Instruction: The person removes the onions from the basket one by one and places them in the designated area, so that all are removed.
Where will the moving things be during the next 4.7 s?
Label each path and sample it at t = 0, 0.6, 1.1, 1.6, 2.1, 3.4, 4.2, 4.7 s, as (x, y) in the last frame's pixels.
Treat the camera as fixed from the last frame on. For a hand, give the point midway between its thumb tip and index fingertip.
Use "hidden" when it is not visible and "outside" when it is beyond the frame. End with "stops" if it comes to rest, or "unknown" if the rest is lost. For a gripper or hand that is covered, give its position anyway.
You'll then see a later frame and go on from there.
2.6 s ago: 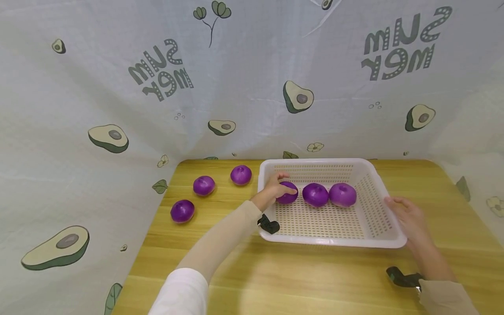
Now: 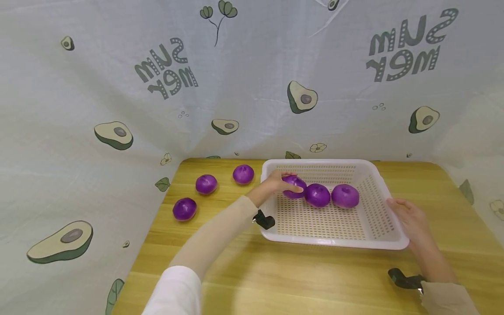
purple onion: (294, 187) (282, 176) (251, 170) (234, 176) (228, 189) (227, 194) stops
left hand: (310, 183) (296, 170) (263, 164) (245, 171) (239, 183) (236, 176) (285, 162) (314, 171)

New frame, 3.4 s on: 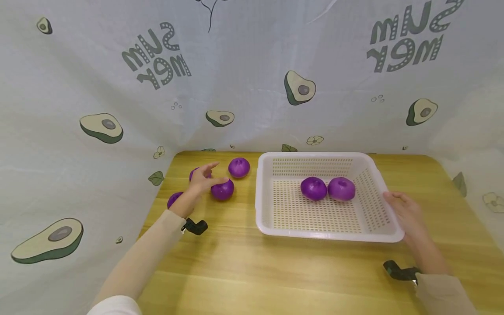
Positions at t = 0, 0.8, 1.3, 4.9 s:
purple onion: (313, 188) (313, 188) (313, 188) (318, 170)
left hand: (231, 170) (282, 157) (311, 165) (337, 169)

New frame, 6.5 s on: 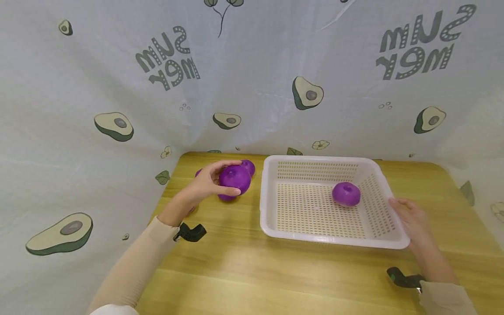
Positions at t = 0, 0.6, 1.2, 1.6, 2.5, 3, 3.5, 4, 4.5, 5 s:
purple onion: (235, 179) (214, 203) (212, 211) stops
left hand: (249, 178) (226, 200) (224, 210) (225, 213) (223, 198) (247, 171) (299, 167) (333, 166) (350, 175) (364, 187)

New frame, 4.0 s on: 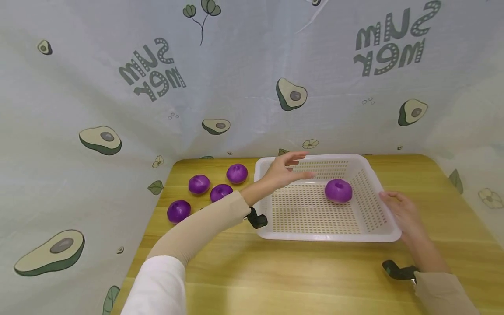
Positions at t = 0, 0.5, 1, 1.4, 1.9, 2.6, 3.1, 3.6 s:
light purple onion: (338, 191) (338, 191) (338, 191) (339, 191) (340, 192) (342, 192) (344, 190) (333, 181)
left hand: (321, 163) (338, 171) (354, 182) (356, 188) (356, 192) (359, 195) (361, 191) (350, 182)

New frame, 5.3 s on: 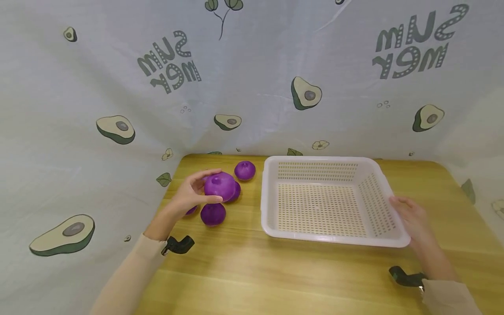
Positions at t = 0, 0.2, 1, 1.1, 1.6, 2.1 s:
light purple onion: (220, 187) (210, 192) (191, 220) (189, 224) (187, 232) hidden
left hand: (230, 185) (220, 190) (200, 219) (198, 222) (196, 231) unknown

